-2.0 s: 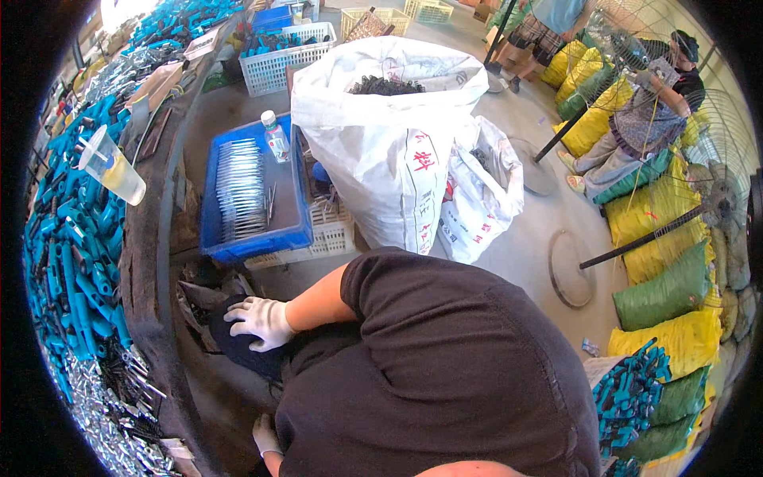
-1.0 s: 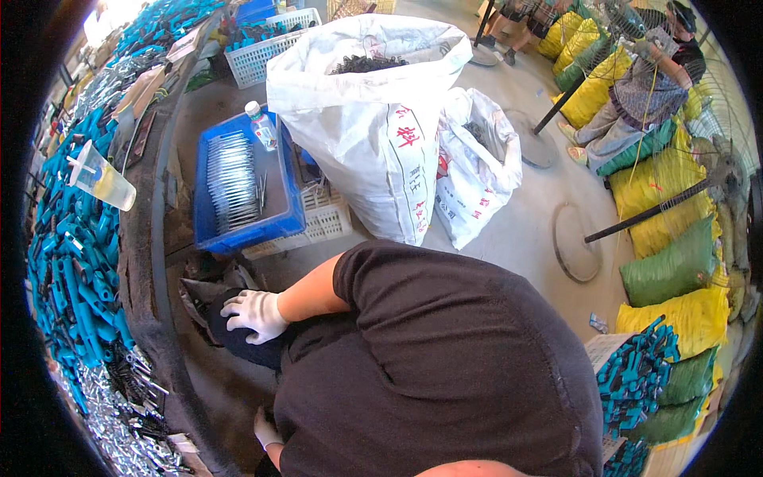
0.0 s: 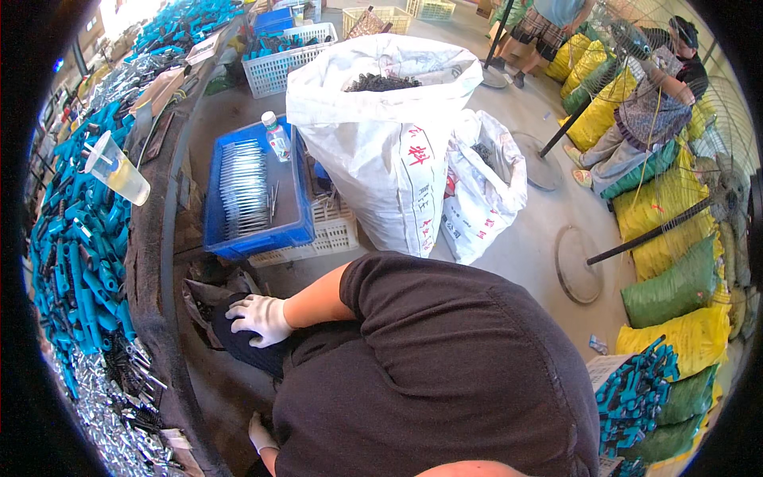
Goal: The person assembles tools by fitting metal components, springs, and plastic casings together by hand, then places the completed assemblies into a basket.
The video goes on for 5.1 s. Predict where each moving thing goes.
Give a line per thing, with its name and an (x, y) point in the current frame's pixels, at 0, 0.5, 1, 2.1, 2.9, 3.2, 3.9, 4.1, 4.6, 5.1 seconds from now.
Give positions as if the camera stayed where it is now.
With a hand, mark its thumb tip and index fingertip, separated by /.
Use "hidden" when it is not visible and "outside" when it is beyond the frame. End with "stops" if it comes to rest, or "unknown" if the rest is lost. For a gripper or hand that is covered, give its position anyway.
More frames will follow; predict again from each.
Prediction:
right hand: (255, 345)/(236, 331) (254, 345)/(235, 330) (255, 345)/(237, 331) (261, 330)/(244, 314) (260, 331)/(241, 315) (258, 332)/(239, 320) (615, 103)/(626, 107) (626, 118)/(641, 125) (610, 109)/(627, 117) (567, 97)/(581, 93)

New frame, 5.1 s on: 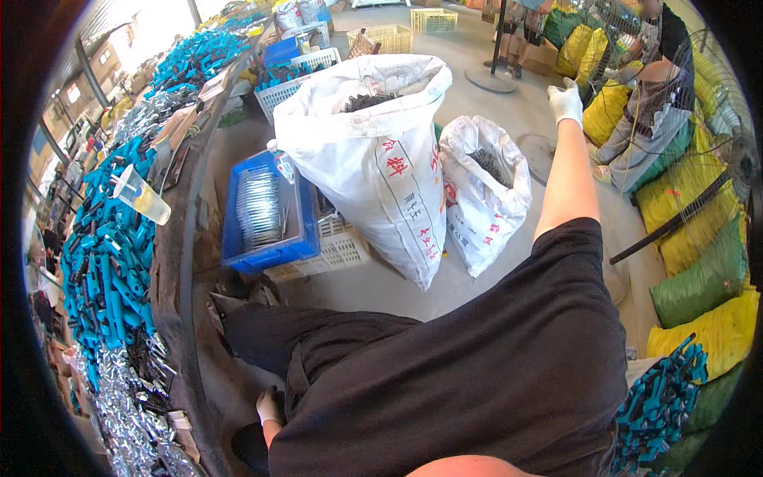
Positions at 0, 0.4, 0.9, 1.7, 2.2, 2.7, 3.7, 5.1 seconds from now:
right hand: (551, 86)/(566, 80) (525, 92)/(539, 83) (517, 99)/(526, 93) (433, 154)/(435, 150) (449, 133)/(449, 129) (442, 131)/(444, 128) (457, 123)/(458, 118) unknown

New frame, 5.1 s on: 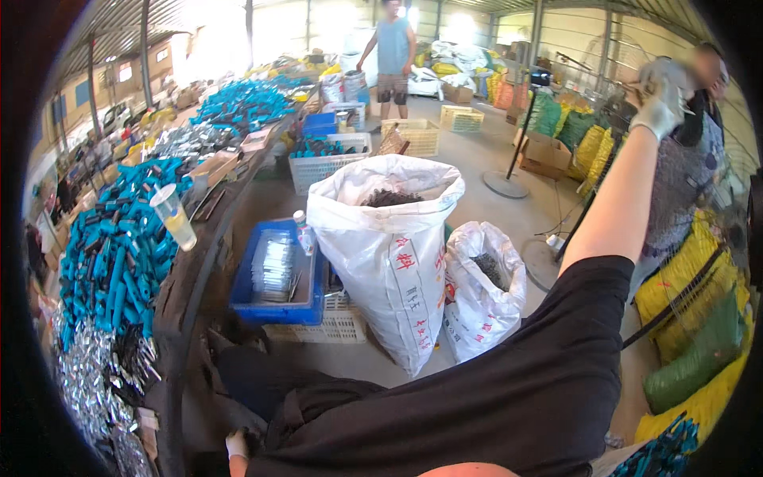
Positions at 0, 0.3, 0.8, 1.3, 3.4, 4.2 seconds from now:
white strap: hidden hidden (250, 395) outside hidden hidden
left hand: (244, 434)/(241, 431) (251, 422)/(254, 426) (216, 422)/(221, 397) outside outside (241, 462)/(245, 463)
right hand: (648, 79)/(660, 76) (563, 88)/(559, 80) (241, 338)/(227, 325) outside (210, 441)/(206, 440) (139, 290)/(126, 281)

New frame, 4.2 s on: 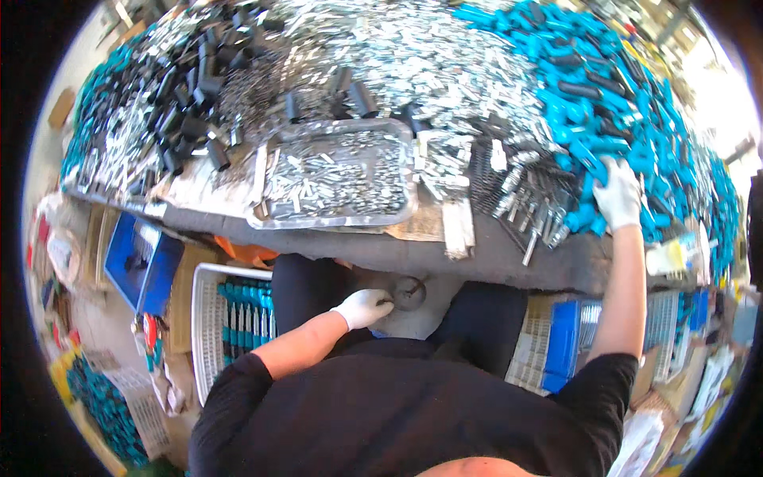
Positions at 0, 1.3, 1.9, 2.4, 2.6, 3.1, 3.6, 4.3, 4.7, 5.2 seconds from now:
slotted silver metal tube: hidden hidden (350, 33) (342, 26) (371, 158) (428, 329) (470, 331) (483, 328) (429, 313) (450, 316)
thin dark metal rod: hidden hidden hidden hidden hidden hidden (478, 350) (487, 366) (461, 355) (452, 362)
left hand: (392, 307)/(388, 301) (431, 283)/(435, 280) (424, 262)/(427, 267) (431, 304)/(427, 295) (421, 319)/(436, 311) (446, 338)/(453, 312) (465, 318)/(469, 314) (459, 308)/(462, 286) (406, 286)/(416, 280) (456, 333)/(451, 296)
right hand: (599, 184)/(605, 159) (343, 19)/(348, 15) (352, 38)/(361, 23) (345, 42)/(360, 30) (389, 191)/(394, 171) (426, 348)/(427, 333) (472, 364)/(466, 352) (482, 379)/(472, 369) (462, 368)/(455, 362) (445, 373)/(440, 364)

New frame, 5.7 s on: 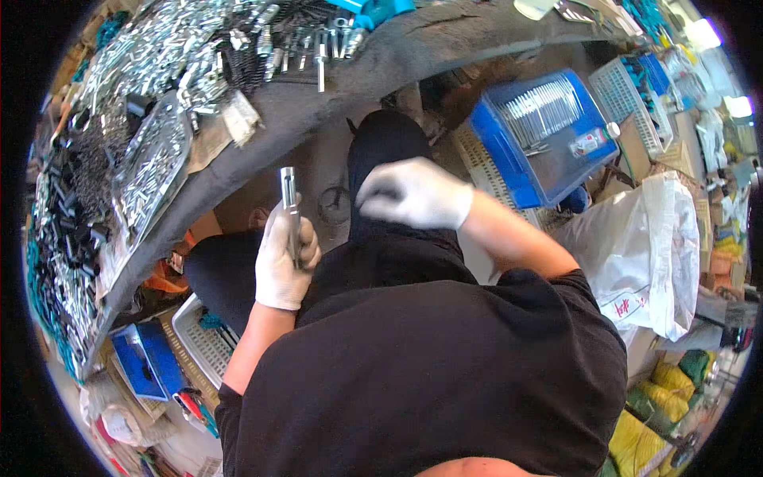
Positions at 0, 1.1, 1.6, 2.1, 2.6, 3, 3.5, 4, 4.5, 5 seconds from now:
slotted silver metal tube: (290, 200) (346, 184) (353, 183) (357, 183) (335, 181) (291, 197) (286, 200) (303, 209) (323, 217) (314, 221)
thin dark metal rod: (294, 238) (336, 217) (341, 216) (344, 218) hidden hidden hidden hidden hidden hidden
silver plunger rod with thick end: hidden hidden hidden (546, 90) (395, 150) (331, 175) (334, 193) (345, 137) (349, 179) (337, 180)
left hand: (280, 210)/(299, 200) (337, 191)/(348, 195) (341, 191)/(352, 193) (346, 192)/(355, 193) (339, 205)/(350, 207) (318, 223)/(317, 223) (310, 226)/(310, 222) (295, 227)/(313, 217) (302, 239)/(330, 222) (298, 243)/(325, 231)
right hand: (370, 211)/(367, 199) (534, 114)/(535, 108) (543, 106)/(542, 108) (543, 97)/(543, 95) (403, 136)/(388, 120) (334, 181)/(323, 167) (334, 189)/(328, 171) (377, 124)/(357, 123) (350, 196)/(337, 186) (344, 163)/(337, 167)

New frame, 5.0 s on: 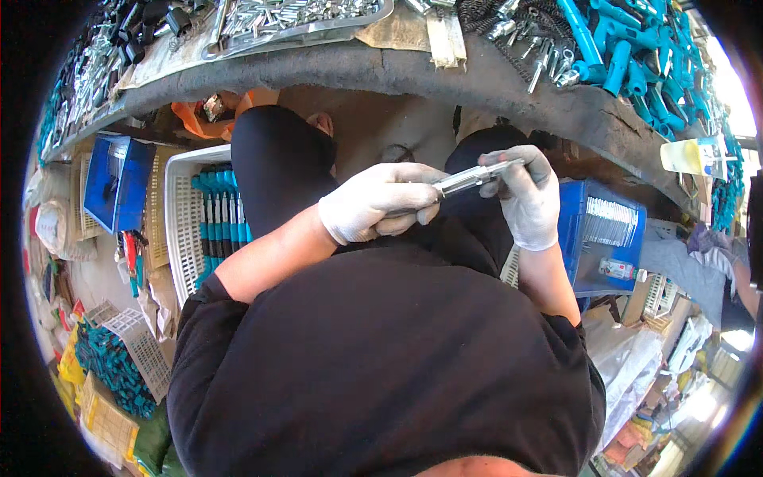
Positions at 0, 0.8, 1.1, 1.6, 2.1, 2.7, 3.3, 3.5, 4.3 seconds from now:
slotted silver metal tube: (453, 184) (427, 151) (402, 134) (390, 136) (386, 140) (386, 138) (436, 189) (442, 177) (450, 204)
silver plunger rod with thick end: (498, 168) (449, 136) hidden hidden hidden hidden hidden hidden hidden
wide wire coil spring: hidden (184, 40) (184, 40) (190, 42) outside hidden hidden hidden hidden
narrow black spring: hidden hidden hidden hidden hidden outside (452, 180) (472, 164) hidden
left hand: (434, 193)/(448, 197) (401, 160)/(425, 166) (381, 140)/(409, 143) (375, 143)/(398, 148) (370, 149)/(392, 150) (366, 149)/(384, 158) (426, 189)/(434, 200) (425, 183)/(438, 187) (443, 212)/(445, 179)
right hand: (518, 162)/(504, 158) (461, 126)/(450, 120) outside (213, 39)/(207, 30) outside outside (446, 166)/(448, 175) (521, 112)/(527, 95) (463, 189)/(447, 183)

